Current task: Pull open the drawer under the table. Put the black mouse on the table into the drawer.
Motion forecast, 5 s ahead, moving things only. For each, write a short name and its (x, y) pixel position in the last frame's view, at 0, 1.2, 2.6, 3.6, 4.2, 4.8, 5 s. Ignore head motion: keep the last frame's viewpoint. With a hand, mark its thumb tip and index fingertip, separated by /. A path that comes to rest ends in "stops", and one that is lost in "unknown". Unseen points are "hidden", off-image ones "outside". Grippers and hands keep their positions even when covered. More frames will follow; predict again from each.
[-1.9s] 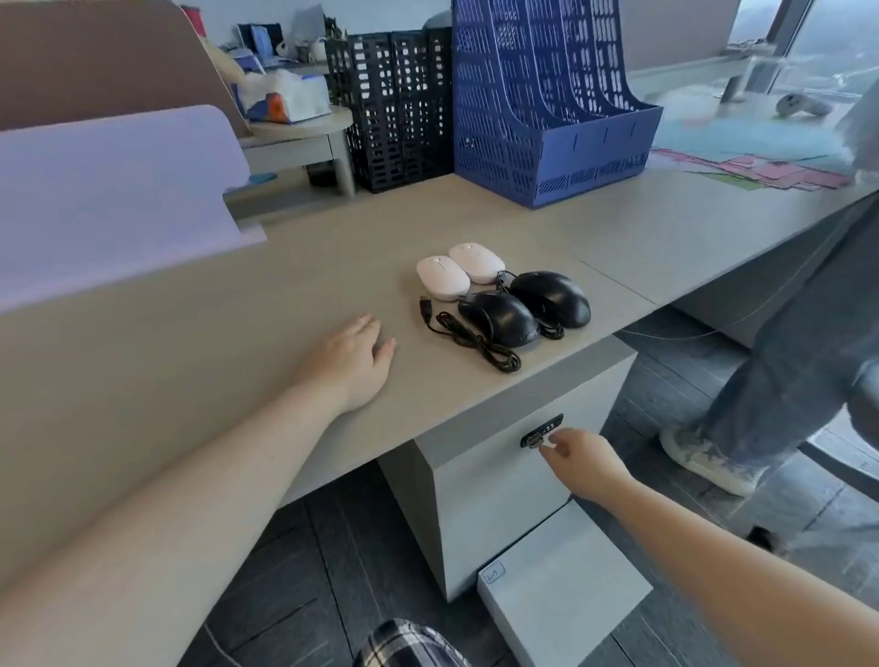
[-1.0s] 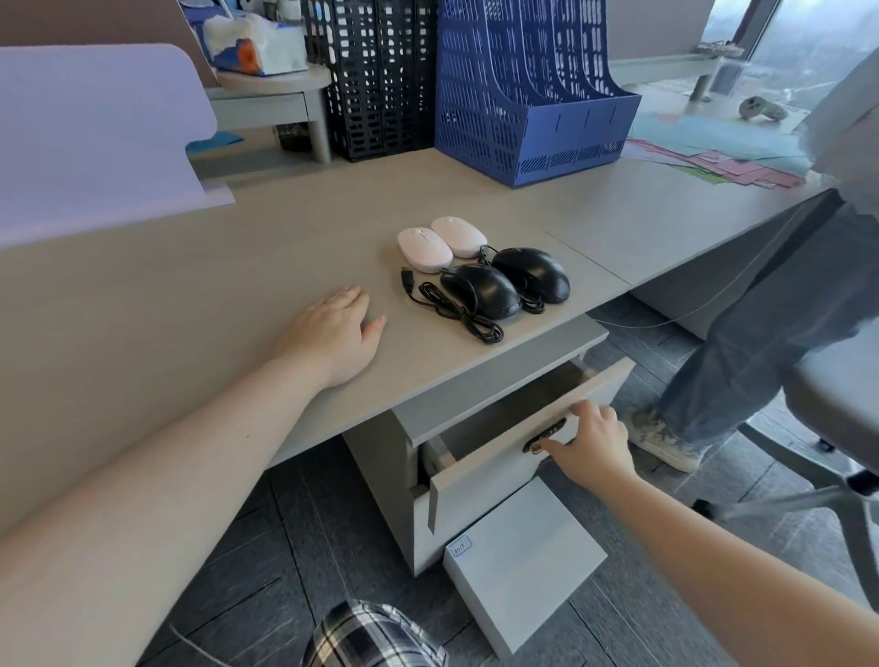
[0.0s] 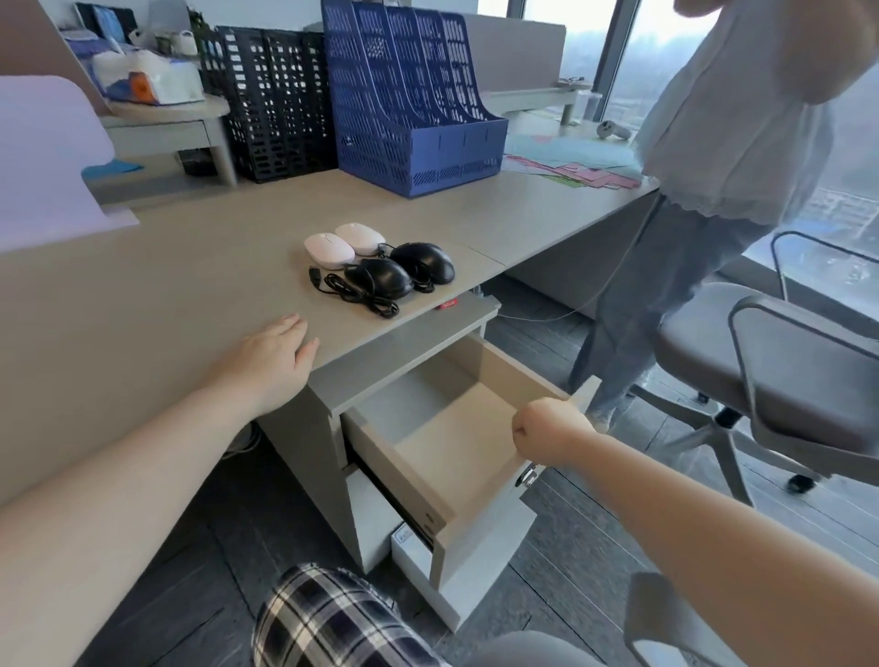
light grey drawer with lock: (464, 451) (493, 474) stops
black wired mouse: (379, 278) (379, 278) (418, 307) (433, 415) (432, 419) (429, 423) (439, 430)
black wired mouse: (423, 263) (423, 263) (458, 280) (490, 393) (468, 399) (463, 405) (475, 412)
left hand: (312, 340)/(301, 319) (354, 332)/(339, 359) (437, 322)/(417, 296) (441, 447)/(444, 418) (442, 454)/(439, 413) (433, 448)/(429, 411) (450, 413)/(444, 406)
right hand: (532, 433)/(532, 449) (527, 410)/(527, 429) (457, 294)/(461, 268) (487, 405)/(494, 394) (470, 417)/(474, 391) (463, 414)/(468, 397) (464, 389)/(475, 396)

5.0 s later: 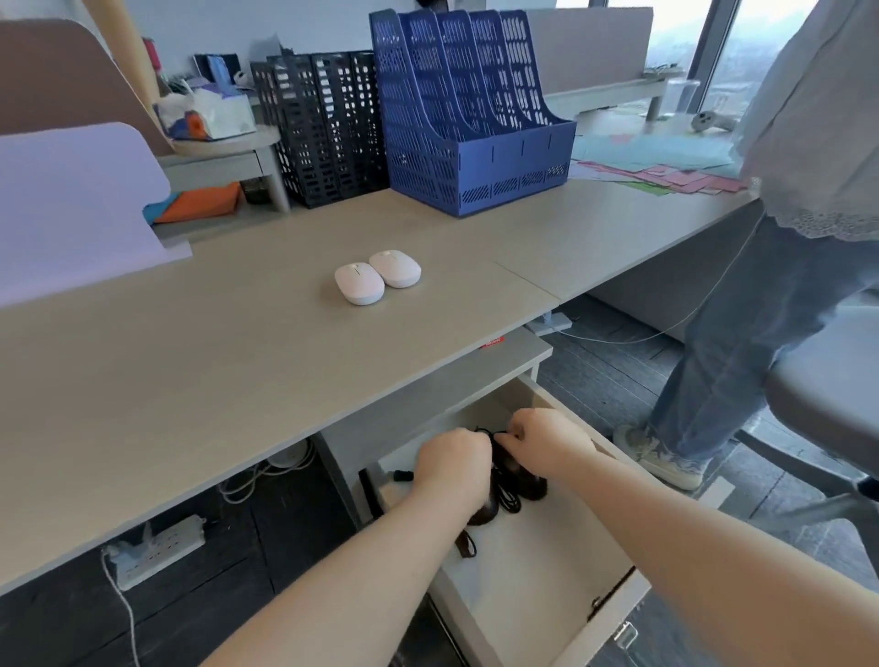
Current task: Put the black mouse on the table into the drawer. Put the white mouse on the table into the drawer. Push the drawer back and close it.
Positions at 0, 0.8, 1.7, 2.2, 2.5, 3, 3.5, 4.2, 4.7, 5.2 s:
light grey drawer with lock: (543, 550) (543, 550) (543, 550) (543, 550) (543, 550) (543, 550) (543, 550) (543, 550) (543, 550) (525, 524)
white wireless mouse: (358, 283) (351, 269) (363, 278) (494, 424) (525, 545) (535, 564) (530, 553) (527, 551) (505, 582) (505, 582)
white wireless mouse: (396, 268) (386, 251) (402, 263) (554, 381) (562, 472) (540, 509) (539, 516) (537, 518) (545, 549) (545, 549)
left hand: (479, 461)/(473, 450) (383, 294)/(335, 267) (413, 297)/(340, 249) (542, 443)/(455, 355) (559, 561)/(486, 471) (558, 574)/(496, 495) (575, 599)/(499, 504) (562, 587)/(493, 504) (520, 457)/(504, 439) (427, 350)/(398, 310)
right hand: (499, 429)/(515, 436) (398, 265)/(409, 242) (414, 281)/(426, 247) (550, 392)/(576, 341) (560, 483)/(573, 425) (538, 530)/(551, 483) (545, 554)/(554, 496) (545, 551)/(555, 504) (630, 488)/(619, 465) (636, 477)/(658, 457)

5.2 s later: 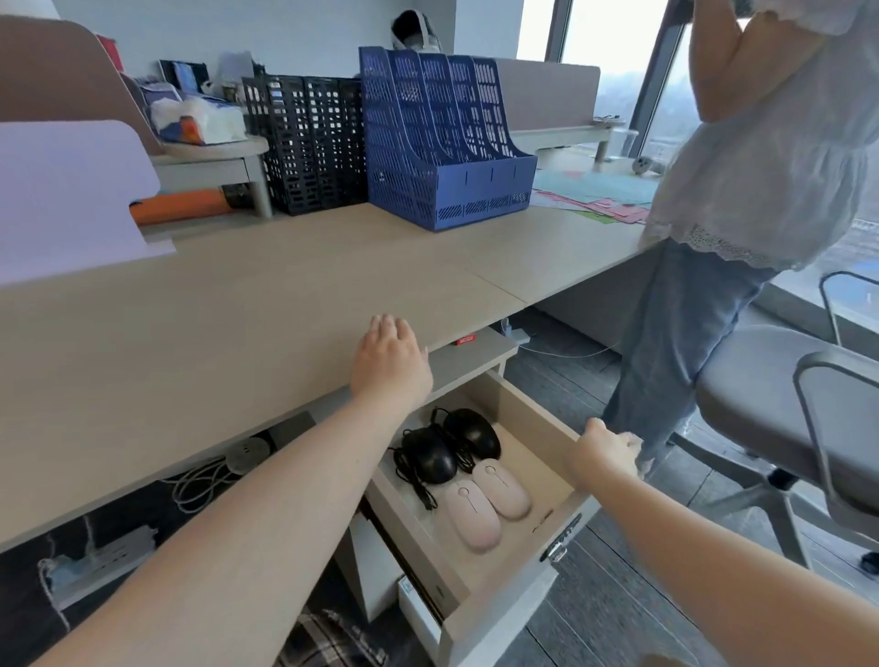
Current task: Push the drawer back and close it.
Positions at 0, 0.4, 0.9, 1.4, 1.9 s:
light grey drawer with lock: (494, 509) (476, 496) (457, 470) (453, 443) (448, 439)
left hand: (419, 344)/(394, 313) (426, 330)/(408, 316) (421, 312)/(411, 293) stops
right hand: (585, 451)/(603, 438) (549, 421)/(554, 407) (508, 384)/(513, 376) (477, 404)/(461, 396) (486, 403)/(482, 382)

